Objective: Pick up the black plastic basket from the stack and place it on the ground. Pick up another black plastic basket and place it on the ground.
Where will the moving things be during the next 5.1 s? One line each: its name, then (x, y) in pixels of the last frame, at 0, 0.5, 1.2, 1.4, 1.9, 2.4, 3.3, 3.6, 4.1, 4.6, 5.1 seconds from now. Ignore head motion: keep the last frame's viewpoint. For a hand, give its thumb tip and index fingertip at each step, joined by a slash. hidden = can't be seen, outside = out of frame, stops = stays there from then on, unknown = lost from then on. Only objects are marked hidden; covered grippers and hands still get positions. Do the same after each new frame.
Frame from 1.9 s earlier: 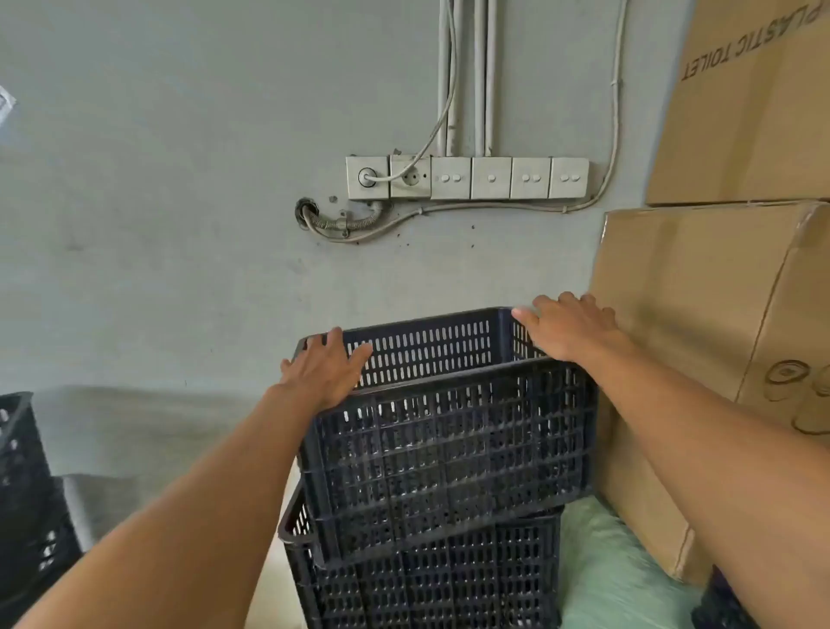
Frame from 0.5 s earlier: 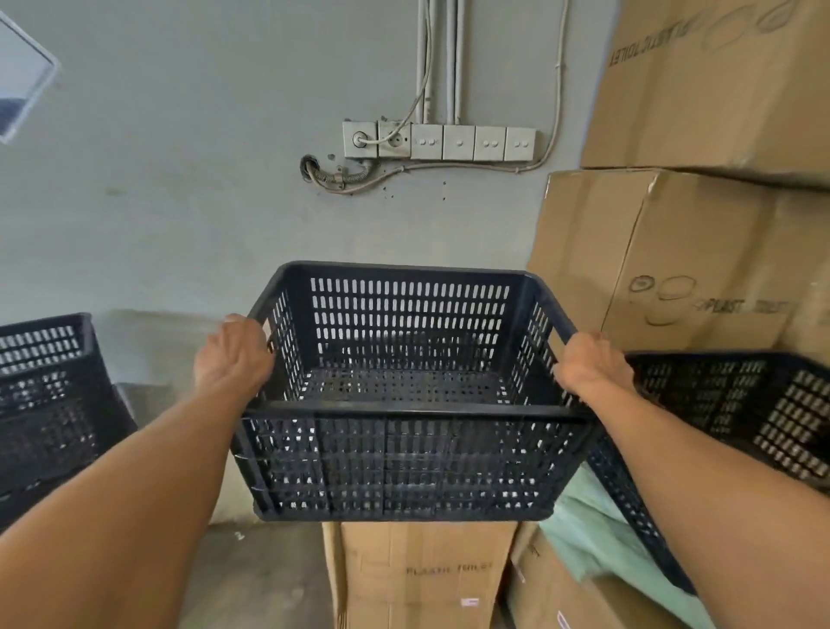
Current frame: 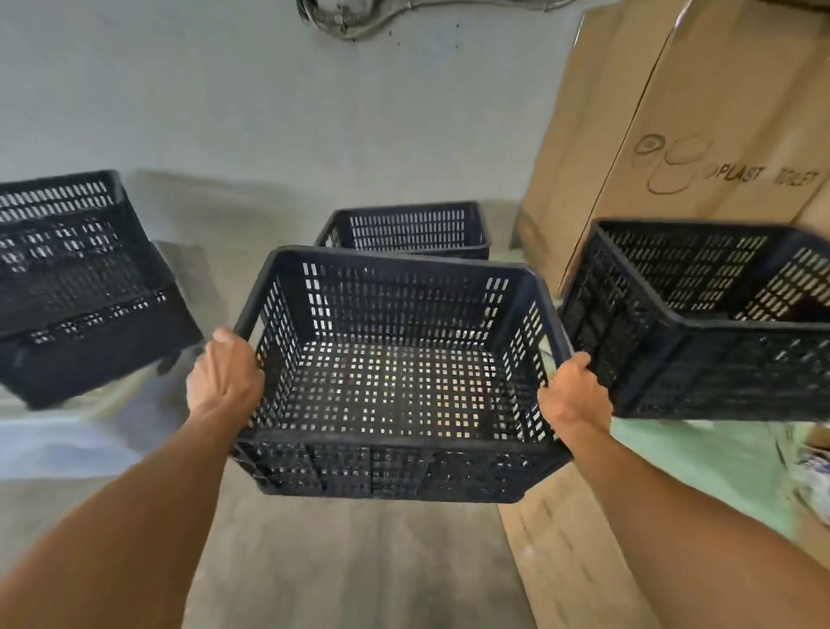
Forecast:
black plastic basket: (402, 374) (393, 504) (411, 551) (412, 537) (412, 530) (419, 531) stops
black plastic basket: (405, 233) (405, 233) (405, 233) (405, 233) (405, 233) (405, 233) (404, 245) (403, 249) (399, 251) (399, 285) (412, 361)
left hand: (242, 364)/(230, 353) (257, 466)/(258, 462) (328, 521)/(324, 496) (329, 524)/(325, 492) (330, 520)/(323, 489) (350, 402)/(341, 383) (340, 232)/(329, 230) (333, 251)/(322, 242) (318, 257)/(312, 249) (290, 284)/(287, 279) (276, 363)/(271, 353)
right hand: (548, 389)/(577, 371) (492, 489)/(505, 485) (484, 520)/(492, 517) (480, 527)/(489, 513) (480, 524)/(488, 506) (436, 410)/(448, 395) (453, 227)/(469, 224) (460, 243)/(483, 224) (477, 253)/(493, 241) (501, 288)/(518, 284) (544, 373)/(567, 364)

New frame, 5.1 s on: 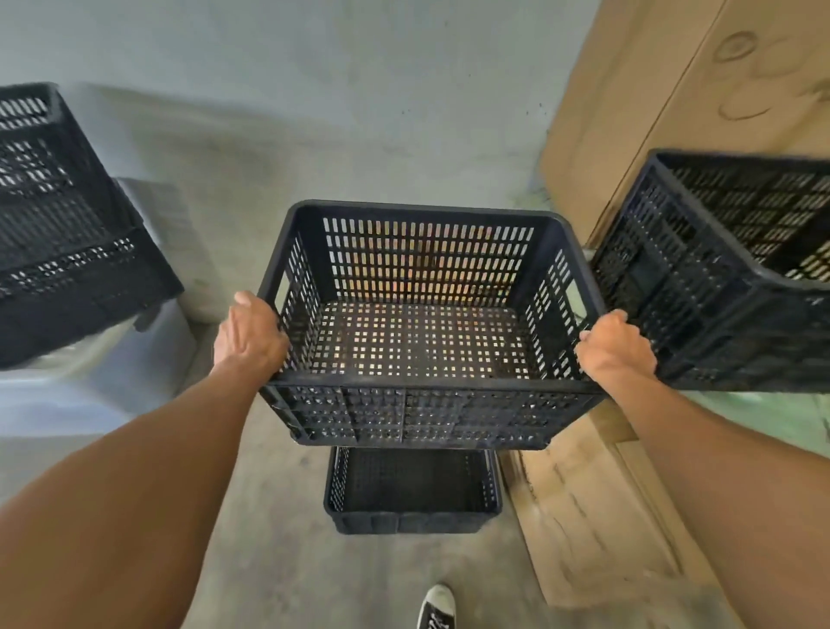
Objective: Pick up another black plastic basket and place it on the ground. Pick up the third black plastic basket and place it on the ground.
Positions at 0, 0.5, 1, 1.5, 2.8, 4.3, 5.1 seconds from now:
black plastic basket: (428, 324) (406, 448) (411, 418) (414, 404) (413, 423) (416, 428) (474, 407)
left hand: (262, 327)/(255, 314) (241, 470)/(233, 458) (309, 444)/(302, 399) (324, 437)/(318, 398) (317, 449)/(316, 409) (355, 452)/(323, 421) (555, 195)/(515, 119)
right hand: (585, 340)/(614, 330) (550, 467)/(561, 473) (520, 442)/(530, 441) (512, 430)/(530, 431) (515, 449)/(518, 413) (488, 443)/(514, 419) outside

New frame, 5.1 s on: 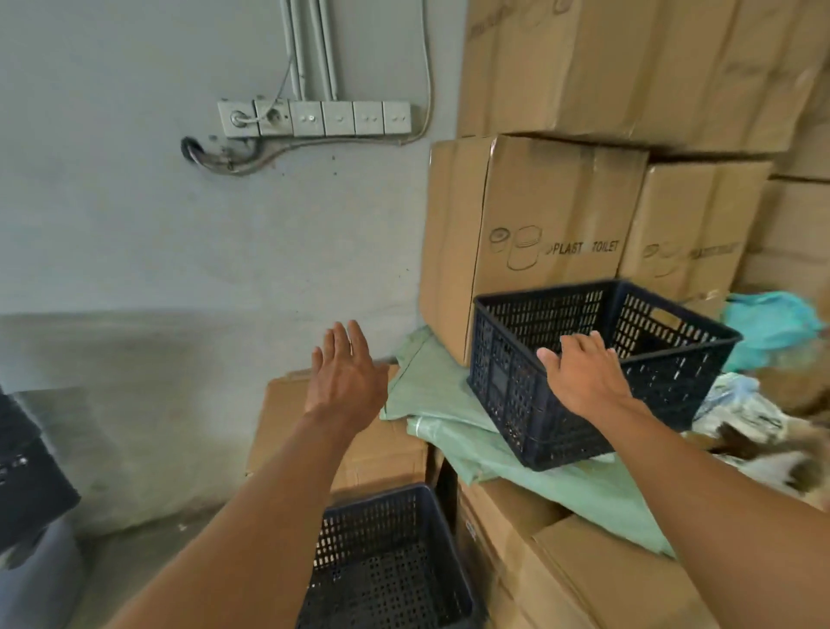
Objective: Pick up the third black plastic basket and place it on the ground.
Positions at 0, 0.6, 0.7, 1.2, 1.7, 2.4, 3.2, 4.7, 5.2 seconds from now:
black plastic basket: (590, 370) (590, 370) (590, 370) (594, 371) (575, 365) (608, 367) (384, 544) (334, 497) (346, 503)
left hand: (381, 357)/(347, 318) (617, 338)/(576, 305) (653, 336)/(611, 305) (556, 343)/(517, 329) (496, 353)/(480, 345) (524, 411)/(520, 405) outside (207, 575)/(202, 521) (220, 581)/(214, 525)
right hand: (545, 348)/(567, 344) (733, 351)/(742, 347) (752, 345)/(760, 343) (710, 320)/(714, 319) (675, 338)/(682, 329) (734, 357)/(757, 358) (544, 488)/(561, 471) (448, 491)/(448, 452) (463, 498)/(464, 460)

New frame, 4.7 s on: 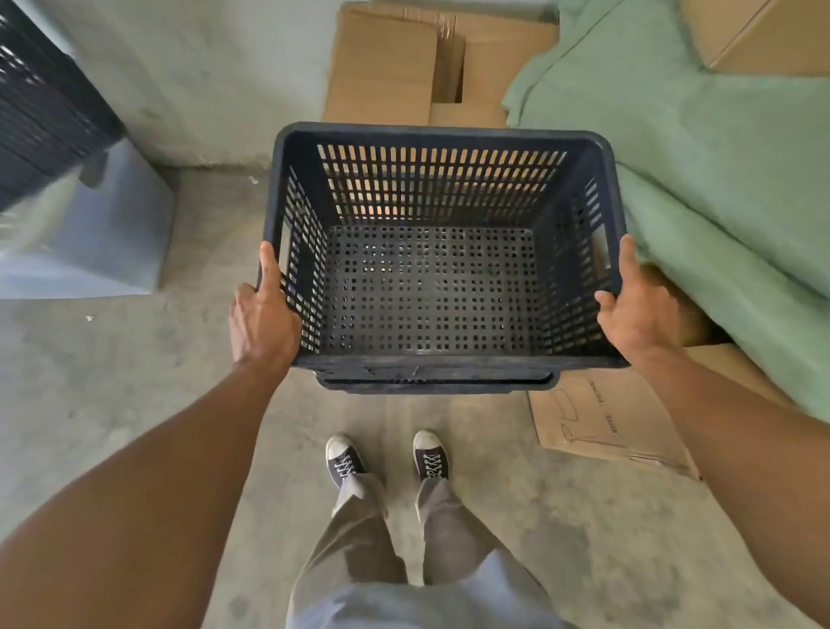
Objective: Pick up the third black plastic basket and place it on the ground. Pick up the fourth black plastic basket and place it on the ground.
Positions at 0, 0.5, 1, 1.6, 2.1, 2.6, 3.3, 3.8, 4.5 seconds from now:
black plastic basket: (441, 257) (460, 274) (458, 270) (450, 286) (454, 305) stops
left hand: (277, 309)/(261, 243) (294, 319)/(278, 254) (287, 325)/(271, 258) (331, 311)/(285, 262) (354, 308)/(284, 271) (353, 313)/(287, 271) (106, 138)/(94, 162) unknown
right hand: (603, 292)/(631, 240) (620, 309)/(651, 260) (605, 305)/(638, 255) (576, 314)/(624, 267) (573, 319)/(620, 279) (567, 323)/(608, 279) (428, 93)/(450, 104) outside outside

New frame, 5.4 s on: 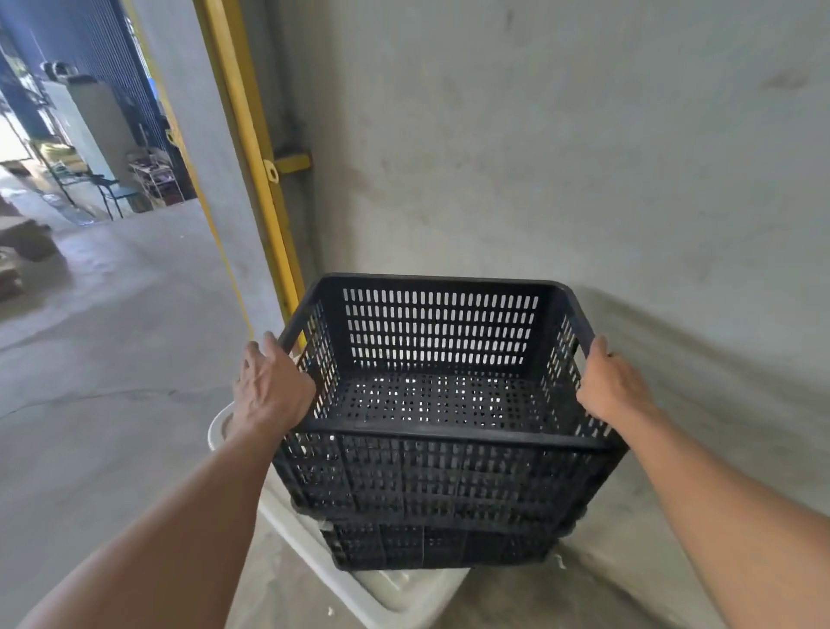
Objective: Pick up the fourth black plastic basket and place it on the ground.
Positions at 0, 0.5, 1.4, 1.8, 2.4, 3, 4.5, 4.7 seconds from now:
black plastic basket: (441, 402) (444, 406) (545, 590) outside hidden hidden hidden hidden
left hand: (295, 381)/(279, 351) (272, 386)/(278, 363) outside/(96, 618) unknown
right hand: (587, 387)/(597, 345) (601, 394)/(617, 381) outside unknown

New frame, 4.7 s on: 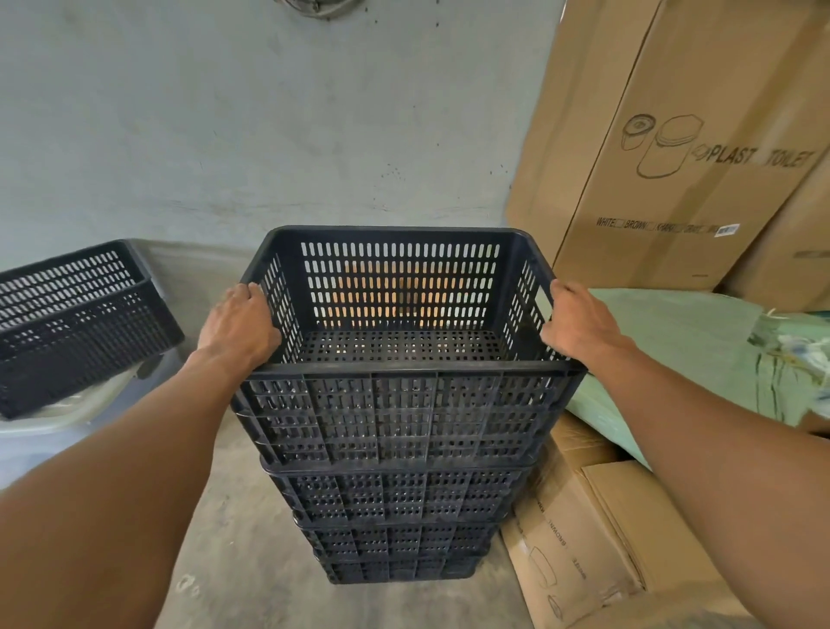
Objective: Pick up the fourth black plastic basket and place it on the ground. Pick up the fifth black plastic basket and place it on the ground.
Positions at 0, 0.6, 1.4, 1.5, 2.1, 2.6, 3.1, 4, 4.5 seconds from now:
black plastic basket: (78, 327) (78, 327) (78, 327) (78, 327) (78, 327) (78, 327) (78, 327) (57, 303) (79, 321)
left hand: (264, 326)/(256, 303) (288, 278)/(238, 251) (293, 321)/(249, 285) (293, 319)/(250, 284) (224, 257)/(173, 226) outside outside outside outside
right hand: (549, 330)/(556, 288) (521, 292)/(559, 257) (512, 321)/(555, 285) (513, 320)/(556, 283) (402, 250)/(435, 223) (83, 254)/(127, 238) outside (73, 261)/(101, 256) (151, 286)/(153, 268)

